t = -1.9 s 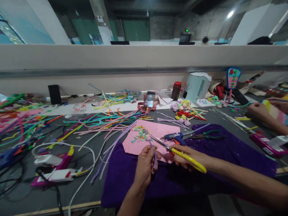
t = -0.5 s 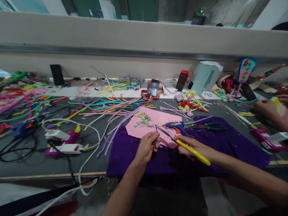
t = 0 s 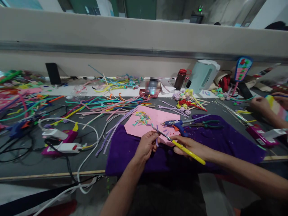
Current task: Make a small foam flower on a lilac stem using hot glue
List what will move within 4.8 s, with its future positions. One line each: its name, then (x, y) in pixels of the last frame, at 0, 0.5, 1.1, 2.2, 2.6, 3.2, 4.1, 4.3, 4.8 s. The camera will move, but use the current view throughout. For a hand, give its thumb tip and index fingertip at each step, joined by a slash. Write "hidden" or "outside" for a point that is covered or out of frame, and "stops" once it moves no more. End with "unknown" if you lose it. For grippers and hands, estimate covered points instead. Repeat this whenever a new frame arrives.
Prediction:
short lilac pipe cleaner: (157, 137) (158, 138) (161, 138) (157, 134) (154, 131) (155, 132) (159, 131) stops
left hand: (159, 133)/(159, 137) (161, 135)/(160, 139) (164, 139)/(163, 144) (158, 133)/(157, 136) (156, 132)/(155, 129) (156, 133)/(155, 128) (161, 137)/(160, 137) (160, 136)/(159, 139) (159, 133)/(159, 137)
right hand: (174, 152)/(170, 143) (174, 148)/(170, 145) (173, 145)/(172, 145) (178, 150)/(174, 144) (179, 149)/(174, 143) (173, 151)/(169, 144) (177, 152)/(173, 146) stops

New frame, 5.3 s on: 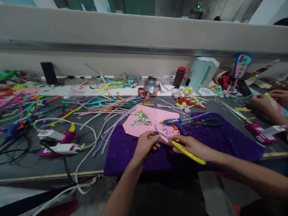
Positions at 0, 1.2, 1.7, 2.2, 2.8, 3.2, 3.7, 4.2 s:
scissors with yellow and red handles: (178, 146) (176, 146) (178, 144) (177, 143) (180, 141) (180, 143) (179, 145) (192, 141)
short lilac pipe cleaner: (157, 130) (157, 132) (159, 132) (159, 134) (158, 135) (152, 132) (147, 130) (143, 128)
left hand: (160, 136)/(159, 137) (159, 137)/(159, 140) (161, 137)/(161, 140) (161, 138)/(162, 142) (159, 137)/(159, 139) (153, 136)/(154, 133) (147, 133)/(149, 132) (145, 132)/(144, 125)
right hand: (174, 151)/(170, 144) (174, 154)/(169, 144) (174, 148)/(170, 144) (172, 147)/(170, 146) (177, 145)/(172, 142) (176, 149)/(173, 143) (175, 152)/(172, 145) (190, 146)/(187, 144)

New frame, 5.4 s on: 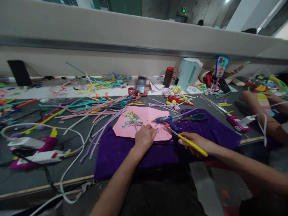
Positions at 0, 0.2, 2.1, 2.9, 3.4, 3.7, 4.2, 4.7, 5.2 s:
scissors with yellow and red handles: (184, 139) (181, 138) (186, 146) (180, 135) (184, 138) stops
long lilac pipe cleaner stem: hidden hidden hidden hidden hidden hidden (157, 103) (159, 161) (144, 188)
left hand: (157, 131)/(155, 133) (156, 131)/(155, 133) (150, 129)/(150, 130) (151, 131)/(152, 129) (152, 132)/(153, 131) (151, 132)/(152, 130) (149, 132)/(151, 131) (131, 138)/(137, 132) (134, 152)/(133, 134)
right hand: (179, 141)/(180, 142) (176, 140)/(176, 140) (185, 150)/(181, 142) (186, 140)/(177, 130) (188, 133)/(182, 128) (167, 107)/(166, 107) (164, 101)/(164, 102) (151, 154)/(154, 157) (140, 146)/(141, 149)

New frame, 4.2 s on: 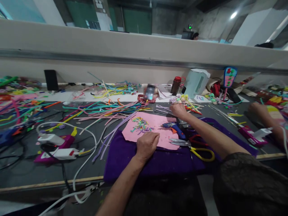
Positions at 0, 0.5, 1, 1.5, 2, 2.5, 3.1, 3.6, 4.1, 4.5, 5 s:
long lilac pipe cleaner stem: (165, 109) (169, 166) (153, 193) (147, 197) (128, 179) (134, 159) (135, 159) (133, 162) (137, 159) (137, 160) (136, 165)
left hand: (158, 138)/(160, 136) (142, 141)/(148, 136) (145, 155)/(144, 137) (152, 161)/(153, 161) (129, 142)/(131, 143) (130, 134)/(131, 136) (131, 135)/(132, 136) (129, 135)/(131, 135) (129, 135)/(131, 137) (132, 135)/(133, 138) (134, 136)/(135, 141)
right hand: (172, 108)/(172, 109) (160, 159)/(163, 163) (150, 149)/(151, 153) (151, 158)/(153, 159) (144, 133)/(143, 132) (137, 128)/(139, 129) (135, 125)/(134, 124) (135, 130)/(136, 131) (134, 134)/(134, 132) (134, 135)/(133, 135) (135, 135)/(137, 138)

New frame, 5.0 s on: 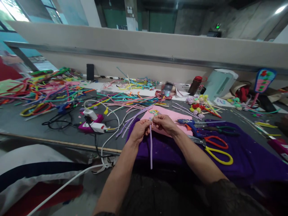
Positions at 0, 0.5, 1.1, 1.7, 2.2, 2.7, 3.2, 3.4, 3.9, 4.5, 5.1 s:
long lilac pipe cleaner stem: (151, 145) (150, 146) (151, 145) (152, 146) (151, 145) (148, 145) (150, 145) (150, 147) (148, 148) (144, 148) (148, 146)
right hand: (153, 120)/(154, 124) (153, 119)/(155, 123) (155, 119)/(155, 122) (153, 120)/(154, 123) (156, 120)/(156, 120) (154, 122)/(154, 123) (154, 123)/(154, 124) (154, 122)/(155, 124) (155, 121)/(158, 124) (157, 119)/(160, 121) (155, 120)/(157, 124)

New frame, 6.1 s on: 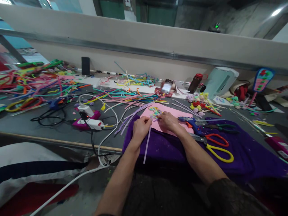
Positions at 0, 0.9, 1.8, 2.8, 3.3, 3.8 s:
right hand: (160, 120)/(159, 120) (153, 111)/(154, 111) (160, 112)/(159, 113) (163, 118)/(159, 120) (155, 113)/(154, 112) (156, 114)/(153, 114)

